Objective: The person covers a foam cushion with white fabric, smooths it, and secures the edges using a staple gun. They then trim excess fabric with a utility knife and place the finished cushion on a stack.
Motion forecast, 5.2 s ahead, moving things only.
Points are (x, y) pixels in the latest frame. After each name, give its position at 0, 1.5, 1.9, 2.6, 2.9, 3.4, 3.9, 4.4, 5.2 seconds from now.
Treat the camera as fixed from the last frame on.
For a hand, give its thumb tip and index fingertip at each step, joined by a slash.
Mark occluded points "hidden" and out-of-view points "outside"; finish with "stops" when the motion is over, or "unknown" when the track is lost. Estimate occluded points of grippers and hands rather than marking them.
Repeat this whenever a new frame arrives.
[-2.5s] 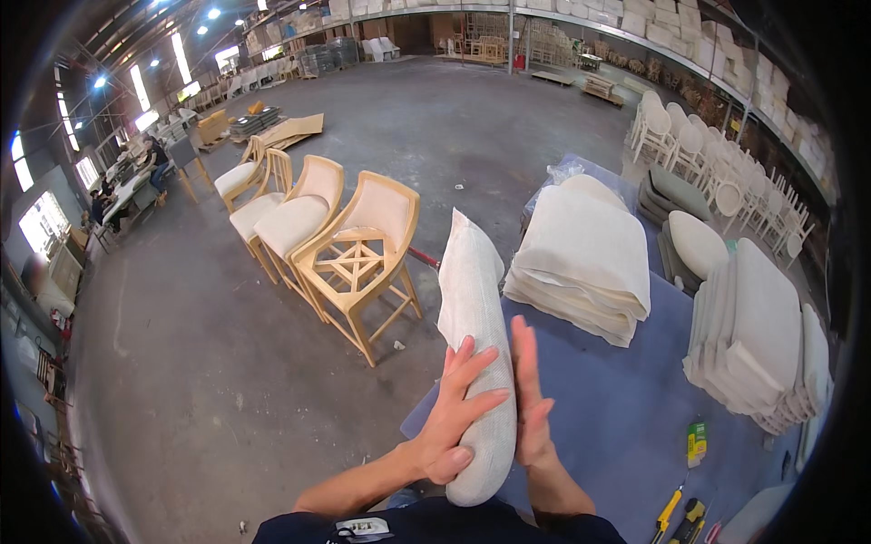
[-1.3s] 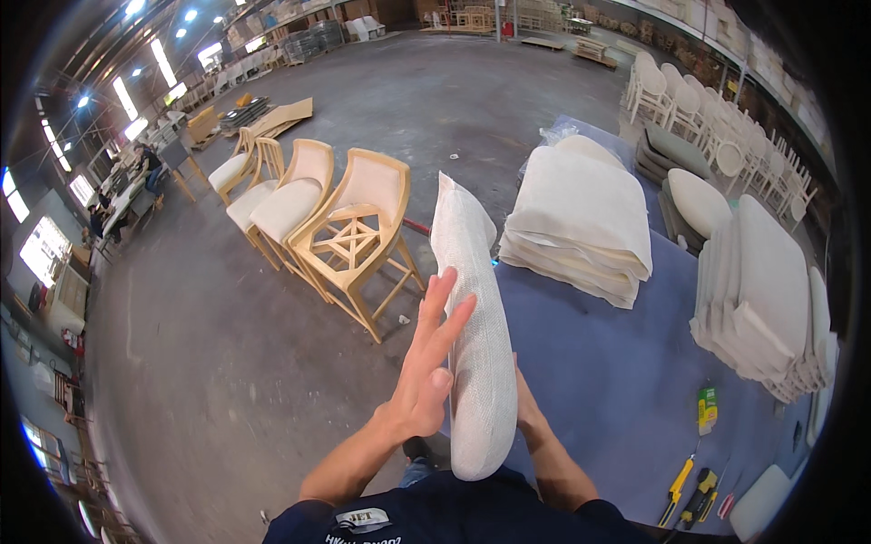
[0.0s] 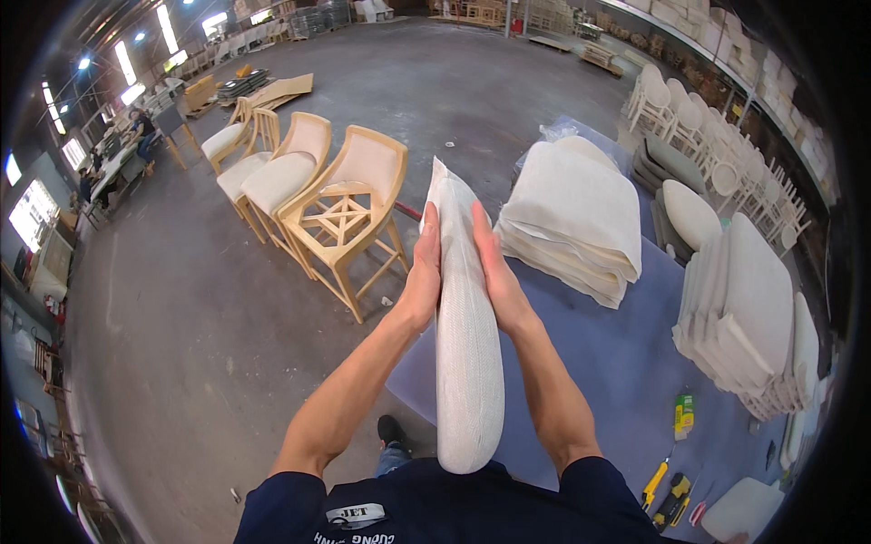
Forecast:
white fabric-covered seat cushion: (465, 320) (442, 405) (423, 386) (359, 368) (365, 365) (434, 369) (441, 366) (454, 366) (403, 383)
left hand: (426, 218)/(434, 208) (313, 370)/(359, 369) (308, 364)/(335, 367) (299, 335)/(308, 348) (291, 338)/(310, 338) (371, 379)/(388, 378) (376, 379)/(392, 374) (381, 382)/(395, 379) (323, 355)/(349, 350)
right hand: (491, 233)/(478, 206) (597, 429)/(607, 430) (548, 395)/(560, 388) (371, 373)/(383, 371) (375, 376)/(385, 373) (363, 369)/(378, 372) (358, 377)/(375, 377) stops

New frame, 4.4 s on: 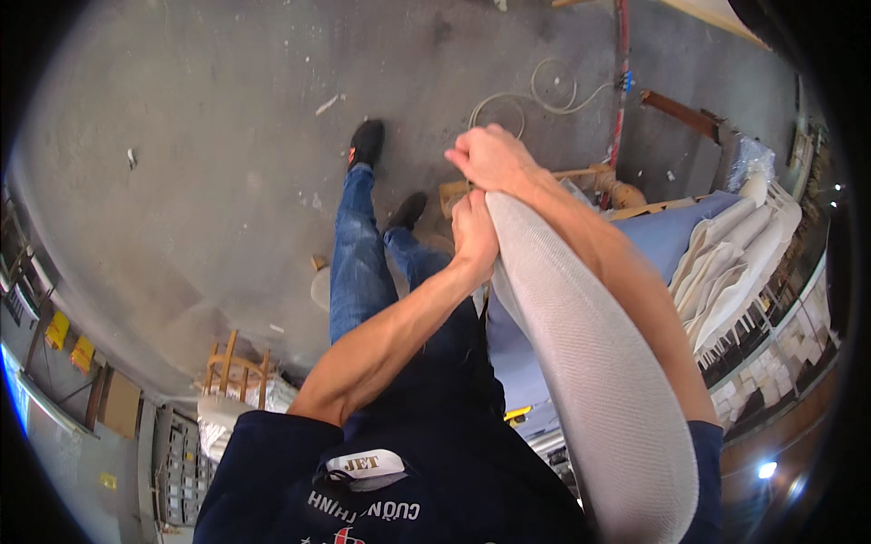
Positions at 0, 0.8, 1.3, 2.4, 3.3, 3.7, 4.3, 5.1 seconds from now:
white fabric-covered seat cushion: (592, 360) (543, 373) (528, 363) (564, 370) (535, 396) (539, 324) (623, 396) (543, 294)
left hand: (474, 187)/(493, 199) (527, 246)/(558, 245) (493, 232)/(522, 209) (466, 193)/(485, 201) outside/(628, 451) (582, 524)/(669, 370) outside/(589, 475) (593, 304)/(601, 282)
right hand: (451, 155)/(466, 161) (443, 150)/(455, 158) (449, 127)/(446, 153) (451, 158)/(458, 165) (688, 381)/(702, 354) (589, 468)/(601, 438) (643, 515)/(658, 507) (492, 401)/(505, 406)

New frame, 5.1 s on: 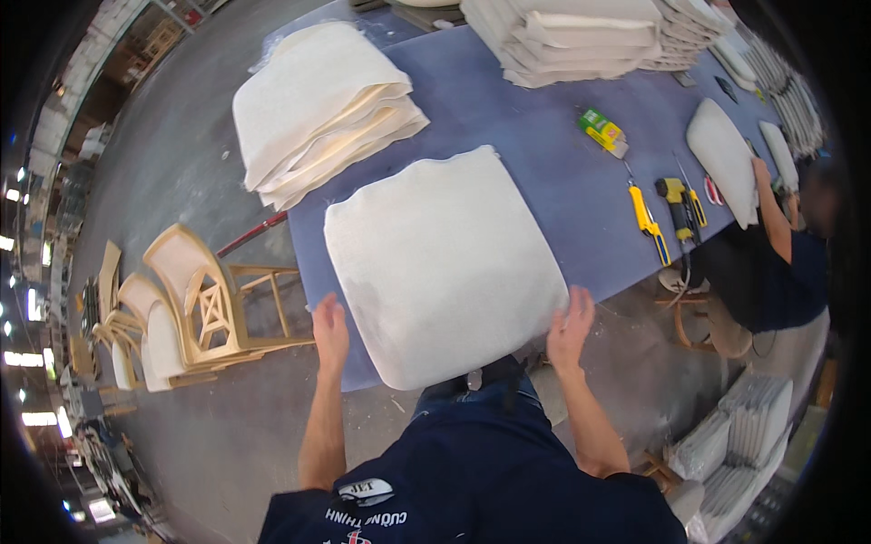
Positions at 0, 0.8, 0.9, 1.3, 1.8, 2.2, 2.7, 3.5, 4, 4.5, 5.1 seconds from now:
white fabric-covered seat cushion: (444, 269) (444, 269) (444, 269) (452, 273) (436, 280) (434, 273) (440, 277) (451, 278) (450, 272) (450, 275) (436, 290)
left hand: (345, 313)/(340, 303) (407, 201)/(394, 176) (419, 181)/(409, 165) (427, 164)/(418, 169) (419, 164)/(413, 173) (416, 161)/(413, 172) (417, 163)/(411, 172) (424, 167)/(414, 180) (430, 161)/(420, 168) (434, 164)/(422, 173) (423, 172)/(410, 181)
right hand: (546, 319)/(561, 293) (493, 310)/(523, 291) (493, 310)/(523, 290) (491, 312)/(522, 292) (517, 361)/(546, 361) (513, 350)/(540, 347) (548, 340)/(572, 341) (486, 285)/(521, 267) (433, 231)/(463, 204) (451, 231)/(475, 203) (664, 223)/(684, 201)

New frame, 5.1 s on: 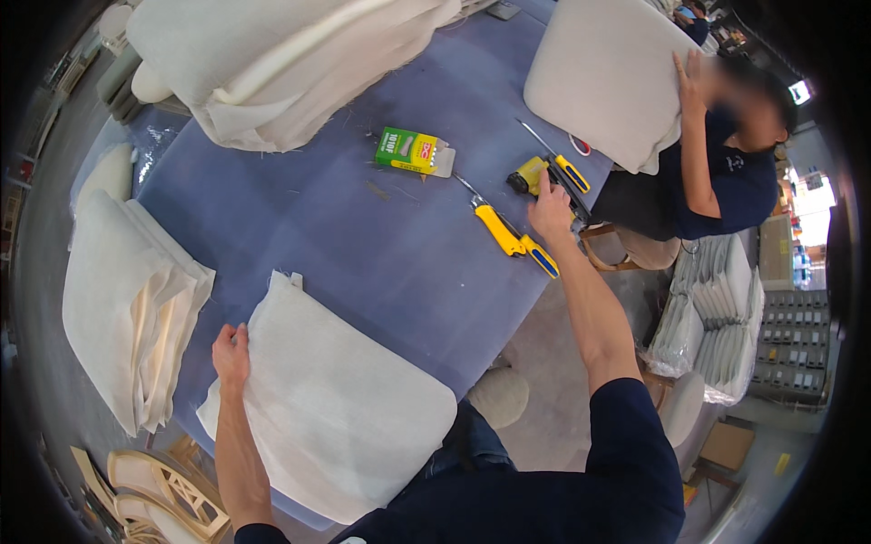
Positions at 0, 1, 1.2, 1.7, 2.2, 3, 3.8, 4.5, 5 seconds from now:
white fabric-covered seat cushion: (333, 401) (321, 402) (320, 402) (321, 402) (322, 404) (329, 399) (330, 418) (316, 406) (328, 390)
yellow and black pneumatic staple gun: (547, 188) (365, 403) (357, 404) (348, 439) (336, 437) (443, 289) (442, 308) stops
left hand: (242, 325)/(238, 338) (257, 313)/(259, 313) (258, 313)/(262, 313) (257, 311)/(261, 311) (258, 311)/(262, 310) (204, 379)/(204, 384) (219, 360)/(226, 361) (225, 360)/(230, 365) (222, 362)/(227, 370)
right hand: (532, 207)/(548, 169) (362, 414)/(357, 395) (348, 412)/(350, 394) (343, 450)/(340, 431) (330, 453)/(335, 428) (427, 308)/(440, 272) (411, 464)/(442, 445) (300, 457)/(308, 427) (353, 379)/(371, 344)

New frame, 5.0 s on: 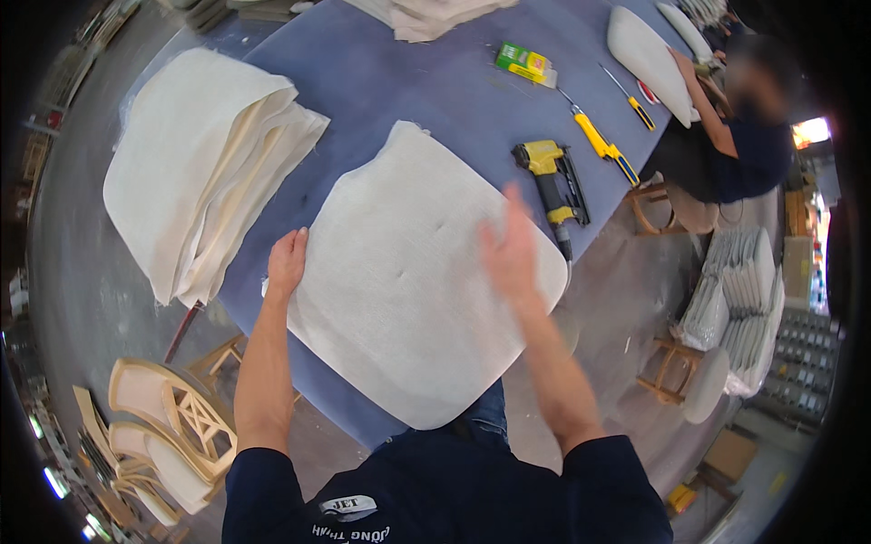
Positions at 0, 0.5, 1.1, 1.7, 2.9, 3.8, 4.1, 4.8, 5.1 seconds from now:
white fabric-covered seat cushion: (419, 272) (415, 273) (409, 285) (401, 287) (407, 280) (409, 277) (405, 276) (401, 259) (387, 183)
yellow and black pneumatic staple gun: (553, 184) (554, 179) (429, 354) (373, 350) (596, 253) (638, 217) stops
left hand: (304, 228)/(302, 244) (306, 228)/(307, 246) (312, 221)/(319, 235) (313, 220)/(322, 232) (320, 328)/(299, 313) (367, 389)/(363, 384) (352, 382)/(354, 381) (305, 358)/(311, 355) (166, 398)/(166, 337)
right hand: (480, 228)/(508, 189) (554, 187)/(562, 147) (446, 358)/(442, 335) (409, 347)/(413, 329) (590, 253)/(600, 214) (497, 210)/(490, 188) (491, 204)/(483, 190) (494, 182)/(481, 192) (576, 178)/(535, 167)

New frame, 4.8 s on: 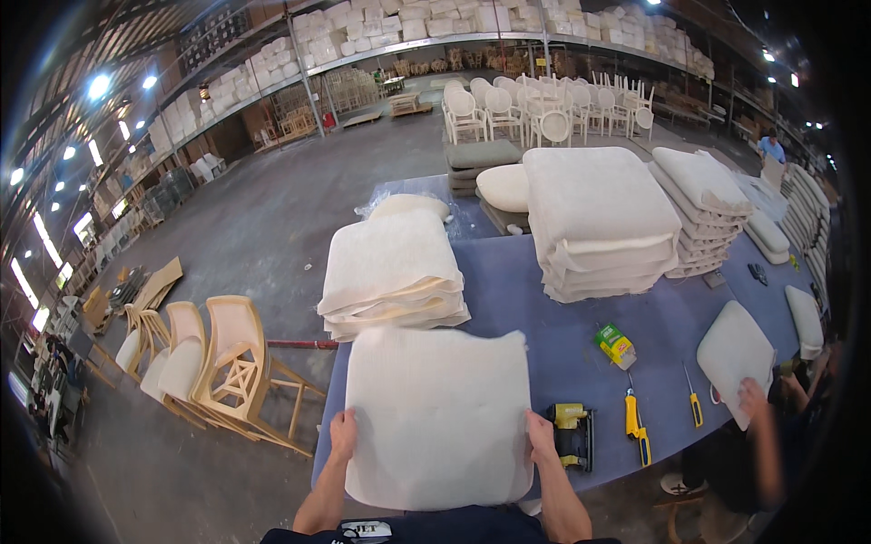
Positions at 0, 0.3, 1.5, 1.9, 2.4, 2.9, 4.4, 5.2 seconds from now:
white fabric-covered seat cushion: (438, 416) (441, 349) (457, 394) (453, 389) (458, 382) (473, 375) (494, 370) (497, 364)
left hand: (344, 413)/(346, 419) (301, 329)/(325, 318) (451, 366)/(447, 277) (419, 312)/(452, 288) (434, 263)/(477, 274) (440, 276)/(480, 276) (487, 312)/(486, 287) (491, 329)/(491, 294)
right hand: (524, 411)/(516, 416) (563, 421)/(539, 403) (465, 388)/(495, 340) (477, 387)/(492, 347) (474, 345)/(473, 308) (532, 321)/(518, 302) (513, 338)/(516, 312) (515, 351)/(515, 323)

